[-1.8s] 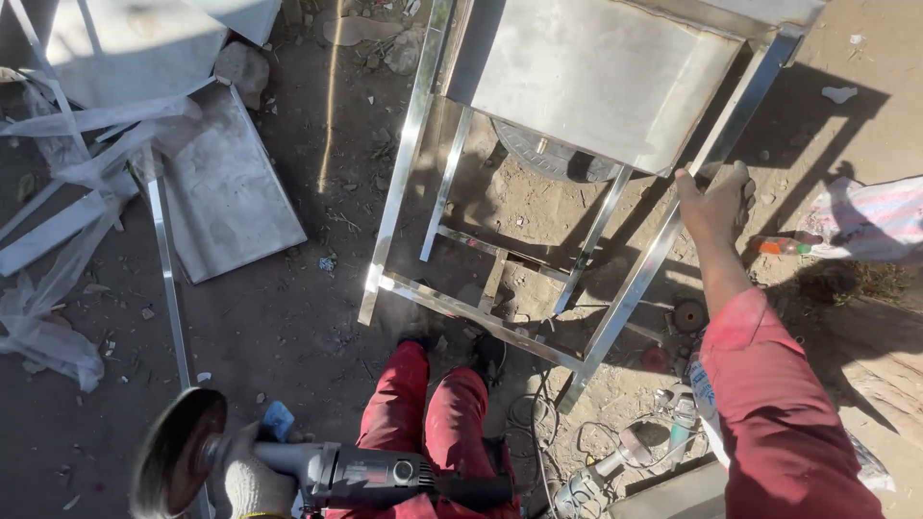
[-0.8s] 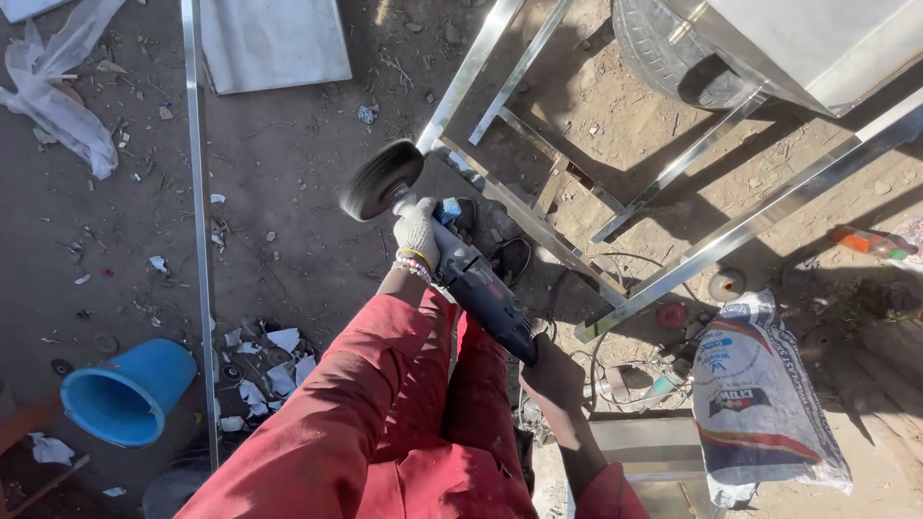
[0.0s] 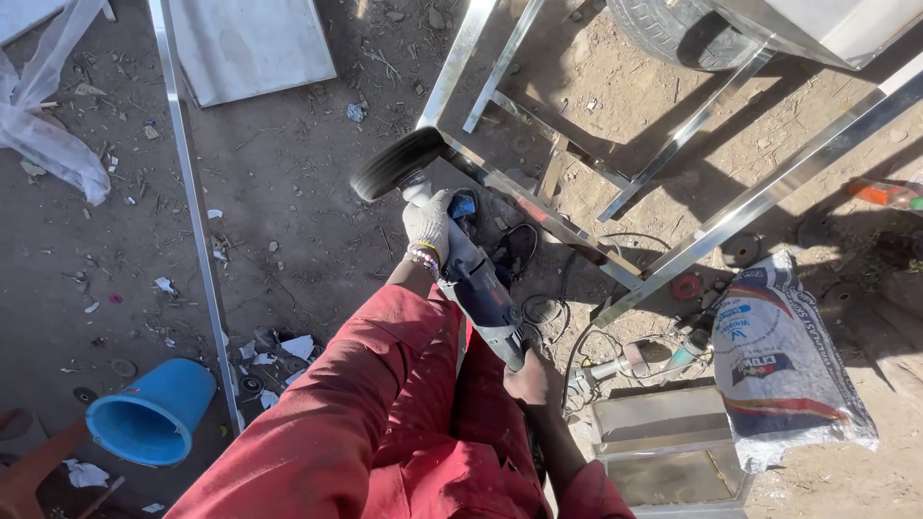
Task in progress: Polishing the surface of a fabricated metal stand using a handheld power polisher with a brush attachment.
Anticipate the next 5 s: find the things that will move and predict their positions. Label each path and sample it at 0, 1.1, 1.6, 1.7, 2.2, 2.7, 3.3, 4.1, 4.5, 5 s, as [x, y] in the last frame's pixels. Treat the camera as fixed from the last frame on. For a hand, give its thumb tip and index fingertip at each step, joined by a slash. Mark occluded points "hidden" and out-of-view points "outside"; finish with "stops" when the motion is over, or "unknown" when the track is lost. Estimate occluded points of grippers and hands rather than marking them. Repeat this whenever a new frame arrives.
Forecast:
power polisher with buffing wheel: [459, 259] [455, 293] [456, 348] [462, 348] [453, 361] [438, 380] [426, 269] [436, 264] [444, 268] [440, 271]
blue polishing compound block: [463, 206] [479, 241] [480, 288] [483, 289] [462, 302] [441, 323] [437, 220] [457, 212] [464, 220] [448, 218]
left hand: [458, 192]/[439, 200] [472, 221]/[466, 236] [498, 277]/[469, 286] [488, 276]/[467, 284] [475, 290]/[433, 288] [461, 308]/[420, 314] [427, 205]/[415, 212] [459, 198]/[440, 195] [471, 205]/[449, 208] [447, 207]/[423, 219]

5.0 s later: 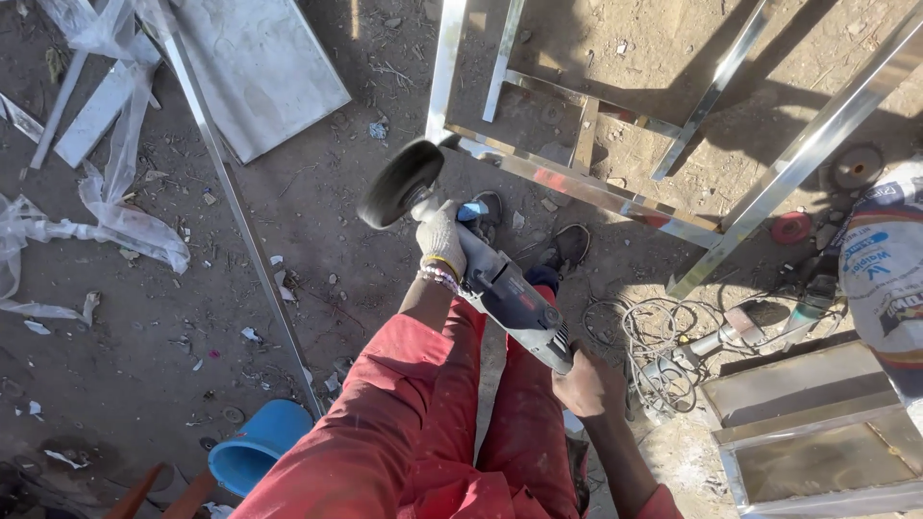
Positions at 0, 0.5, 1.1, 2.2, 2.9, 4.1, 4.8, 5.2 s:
power polisher with buffing wheel: [477, 270] [519, 237] [490, 233] [483, 253] [435, 308] [423, 311] [425, 314] [437, 315]
blue polishing compound block: [472, 212] [511, 174] [473, 172] [468, 193] [442, 246] [462, 130] [440, 139] [415, 236]
left hand: [466, 200]/[447, 220] [516, 152]/[491, 172] [472, 164]/[452, 185] [459, 177]/[447, 193] [414, 223]/[415, 234] [390, 249]/[405, 254] [394, 257]/[406, 258] [402, 254]/[414, 253]
right hand: [557, 371]/[569, 363] [614, 359]/[623, 349] [587, 339]/[601, 333] [567, 364]/[583, 338] [435, 239]/[453, 221] [457, 153]/[456, 132] [445, 147]/[447, 130] [417, 233]/[434, 216]

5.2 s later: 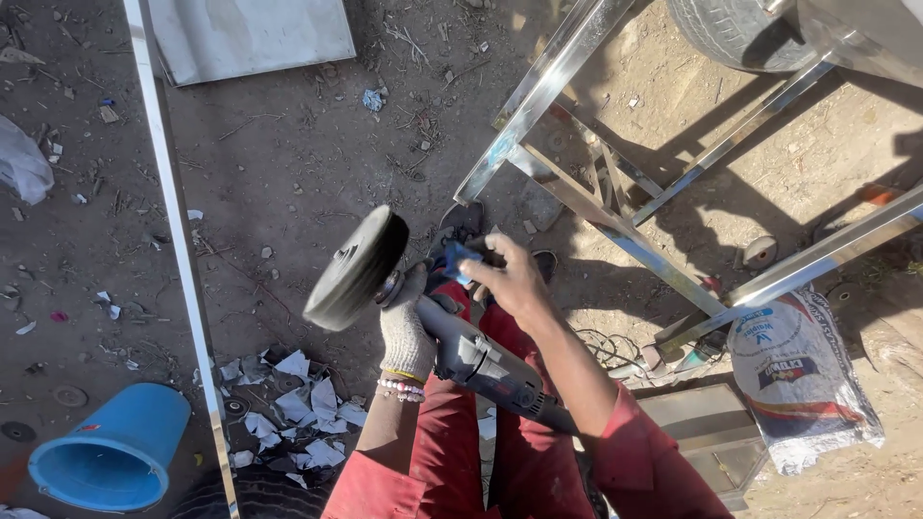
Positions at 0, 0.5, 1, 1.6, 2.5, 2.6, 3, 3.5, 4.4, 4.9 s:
power polisher with buffing wheel: [451, 343] [466, 339] [513, 287] [524, 288] [546, 268] [537, 270] [505, 300] [578, 261] [561, 269] [536, 342]
blue polishing compound block: [459, 261] [459, 270] [501, 216] [543, 235] [551, 204] [543, 205] [501, 243] [580, 195] [563, 205] [563, 287]
left hand: [425, 271]/[432, 270] [447, 255]/[451, 275] [489, 203]/[482, 215] [564, 221]/[518, 230] [569, 192]/[524, 198] [559, 196]/[513, 204] [504, 228]/[473, 241] [587, 189]/[548, 198] [561, 193]/[530, 204] [561, 272]/[555, 276]
right hand: [468, 261]/[479, 243] [544, 430]/[551, 379] [590, 402]/[601, 397] [563, 410]/[572, 390] [596, 391]/[604, 385] [590, 392]/[597, 386] [580, 405]/[586, 396] [637, 383]/[646, 365] [622, 396]/[630, 389] [539, 463]/[553, 462]

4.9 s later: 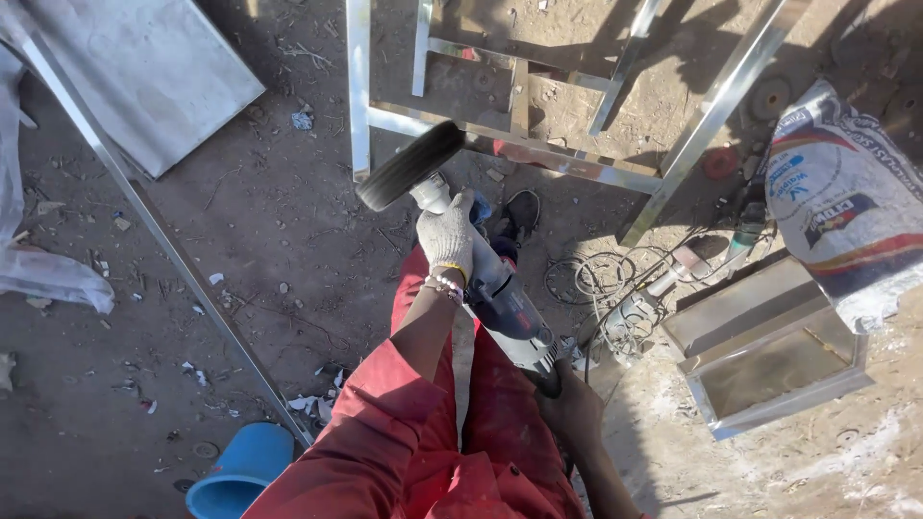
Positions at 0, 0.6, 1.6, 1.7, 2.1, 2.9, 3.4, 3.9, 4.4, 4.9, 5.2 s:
power polisher with buffing wheel: [485, 274] [591, 321] [682, 291] [711, 282] [704, 298] [743, 284] [763, 253] [718, 315] [765, 262] [736, 270] [720, 290]
blue polishing compound block: [479, 211] [642, 272] [698, 231] [727, 229] [700, 246] [730, 233] [765, 197] [709, 267] [774, 209] [740, 218] [720, 238]
left hand: [469, 197]/[468, 204] [642, 254]/[638, 273] [702, 225]/[682, 229] [714, 223]/[710, 226] [688, 236]/[692, 247] [717, 223]/[723, 236] [751, 188]/[755, 198] [702, 260]/[675, 260] [765, 201]/[755, 205] [724, 211]/[728, 217] [712, 231]/[684, 230]
right hand: [538, 389]/[555, 385] [556, 424]/[561, 414] [744, 406]/[755, 394] [785, 393]/[795, 390] [832, 381]/[828, 358] [897, 357]/[894, 337] [904, 336]/[917, 328] [851, 385]/[852, 372] [883, 348]/[889, 325] [837, 358]/[851, 347] [829, 380]/[836, 365]

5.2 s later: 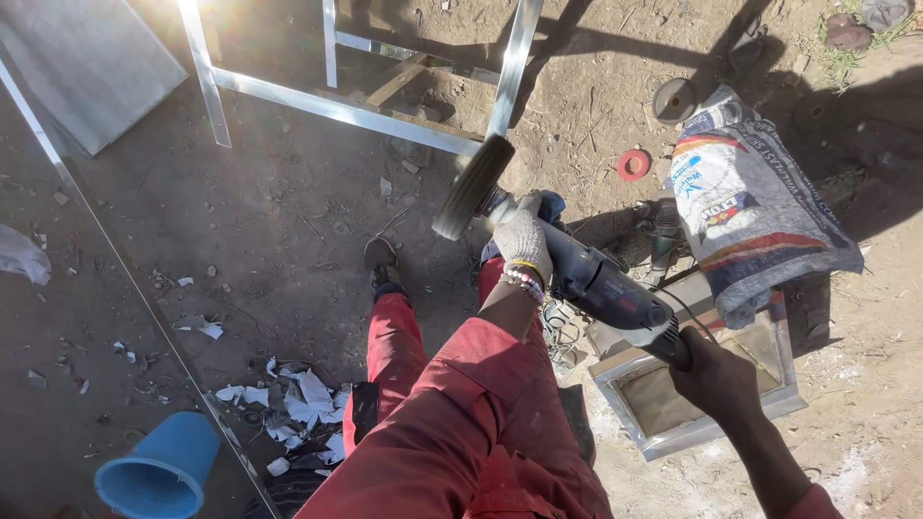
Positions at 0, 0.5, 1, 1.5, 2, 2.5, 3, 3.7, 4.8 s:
power polisher with buffing wheel: [564, 262] [569, 252] [523, 259] [541, 280] [512, 255] [559, 281] [472, 295] [454, 321] [395, 340]
blue polishing compound block: [549, 205] [557, 194] [512, 198] [536, 215] [507, 188] [550, 216] [455, 238] [501, 220] [513, 151]
left hand: [535, 195]/[522, 198] [544, 183]/[526, 186] [513, 184]/[495, 201] [530, 199]/[520, 213] [497, 175]/[491, 183] [537, 199]/[534, 214] [439, 226]/[443, 242] [444, 245]/[458, 260] [361, 275]/[370, 282]
right hand: [678, 364]/[686, 349] [676, 362]/[687, 351] [617, 361]/[620, 359] [608, 393]/[615, 383] [579, 368]/[583, 366] [627, 400]/[631, 378] [563, 392]/[581, 354] [499, 220]/[519, 200] [505, 161]/[509, 145]

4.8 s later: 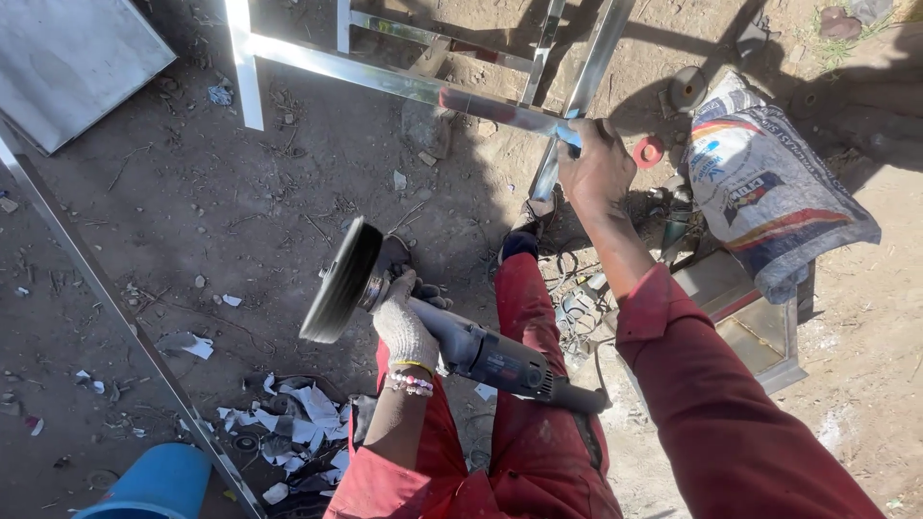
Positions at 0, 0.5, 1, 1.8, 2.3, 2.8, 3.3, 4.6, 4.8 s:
power polisher with buffing wheel: [454, 343] [447, 333] [448, 336] [511, 309] [561, 286] [567, 268] [526, 266] [622, 255] [624, 240]
blue polishing compound block: [570, 137] [565, 134] [539, 184] [524, 239] [587, 223] [597, 195] [540, 194] [622, 186] [626, 166]
left hand: [413, 275]/[421, 283] [404, 272]/[412, 279] [409, 263]/[417, 268] [512, 228]/[514, 241] [581, 206]/[578, 214] [594, 183]/[592, 191] [541, 182]/[514, 174] [615, 170]/[600, 185] [617, 160]/[593, 167]
right hand: [559, 148]/[566, 130] [567, 156]/[564, 140] [531, 188]/[538, 172] [568, 428]/[577, 381] [583, 410]/[610, 410] [579, 386]/[594, 383] [568, 389]/[574, 357] [718, 348]/[730, 344] [716, 347]/[727, 336]

